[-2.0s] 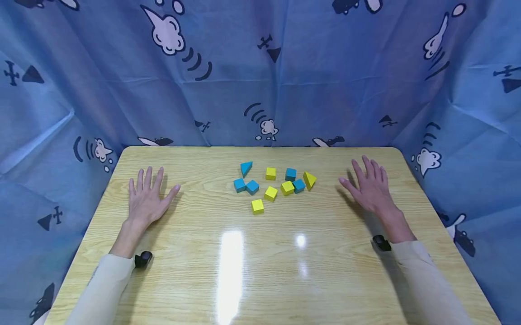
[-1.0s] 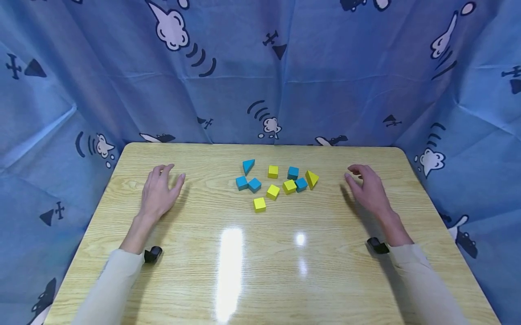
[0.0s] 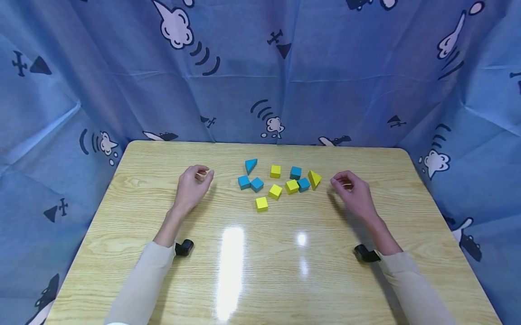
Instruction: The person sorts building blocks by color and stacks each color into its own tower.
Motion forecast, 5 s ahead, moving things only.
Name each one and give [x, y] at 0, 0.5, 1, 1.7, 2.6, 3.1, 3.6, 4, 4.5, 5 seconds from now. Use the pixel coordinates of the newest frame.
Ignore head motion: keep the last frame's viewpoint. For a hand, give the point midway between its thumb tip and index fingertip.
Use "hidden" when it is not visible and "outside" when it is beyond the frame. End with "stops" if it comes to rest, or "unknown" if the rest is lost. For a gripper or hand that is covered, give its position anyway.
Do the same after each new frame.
blue cube: [244, 182] [244, 182] [244, 182] [244, 184] [233, 195] [224, 201] [214, 206] [207, 208] [200, 211] [195, 213]
left hand: [220, 171] [237, 172] [250, 175] [255, 181] [245, 195] [237, 202] [227, 207] [220, 210] [213, 212] [208, 214]
right hand: [341, 180] [333, 184] [325, 188] [322, 191] [313, 187] [302, 182] [294, 179] [285, 178] [273, 178] [264, 183]

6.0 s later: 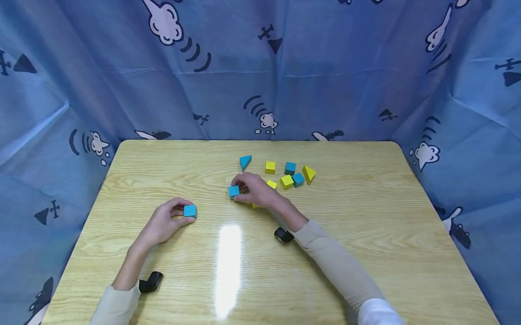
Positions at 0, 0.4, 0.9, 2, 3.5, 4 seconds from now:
blue cube: [234, 192] [224, 202] [212, 210] [201, 210] stops
right hand: [242, 193] [232, 202] [220, 211] [208, 212] [266, 175] [292, 164]

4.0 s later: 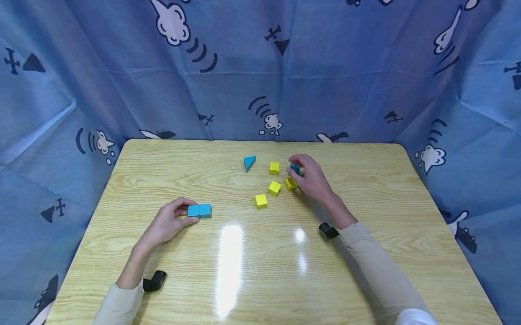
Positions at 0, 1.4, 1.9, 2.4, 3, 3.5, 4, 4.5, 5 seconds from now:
blue cube: [295, 169] [292, 166] [284, 167] [272, 172] [241, 183] [212, 195] [198, 204] [195, 206] [193, 206]
right hand: [297, 165] [299, 166] [291, 166] [279, 172] [248, 183] [219, 195] [206, 204] [202, 206] [200, 207]

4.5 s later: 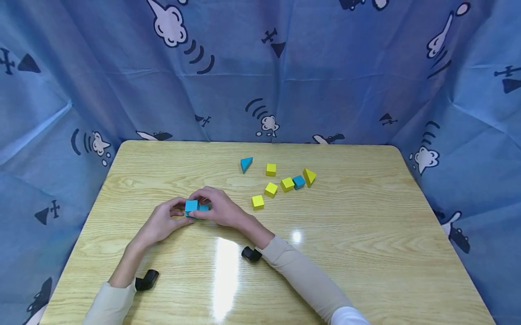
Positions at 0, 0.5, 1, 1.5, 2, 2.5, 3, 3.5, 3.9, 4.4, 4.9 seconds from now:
blue cube: [299, 181] [299, 181] [299, 181] [299, 181] [299, 181] [299, 181] [299, 181] [299, 182] [299, 184] [293, 180] [276, 182]
right hand: [199, 207] [197, 208] [209, 204] [232, 195] [255, 191] [281, 186] [301, 182] [306, 183] [308, 184] [301, 181] [284, 183]

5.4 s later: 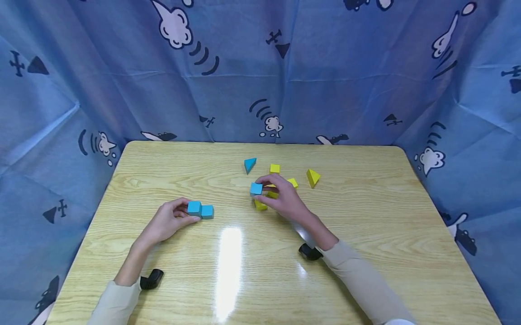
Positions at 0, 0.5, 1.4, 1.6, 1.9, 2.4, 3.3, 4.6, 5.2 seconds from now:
blue cube: [256, 190] [229, 196] [206, 207] stops
blue triangular block: [249, 164] [249, 164] [249, 164] [249, 164] [249, 164] [249, 164] [247, 163] [244, 174] [228, 180]
right hand: [264, 191] [238, 196] [214, 207] [214, 207] [214, 208] [229, 183] [251, 158] [251, 172] [238, 181]

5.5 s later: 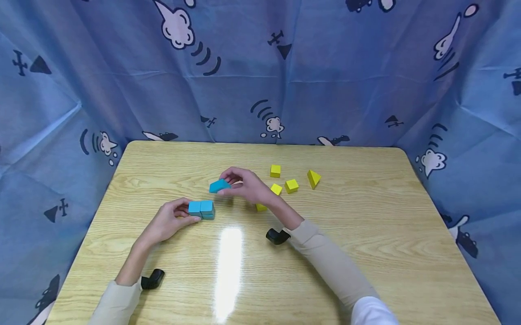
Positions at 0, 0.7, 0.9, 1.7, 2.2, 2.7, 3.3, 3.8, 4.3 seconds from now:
blue triangular block: [219, 186] [201, 200] [200, 203] stops
right hand: [230, 186] [209, 202] [207, 204] [213, 207] [213, 208] [213, 208] [213, 208] [213, 208] [224, 205]

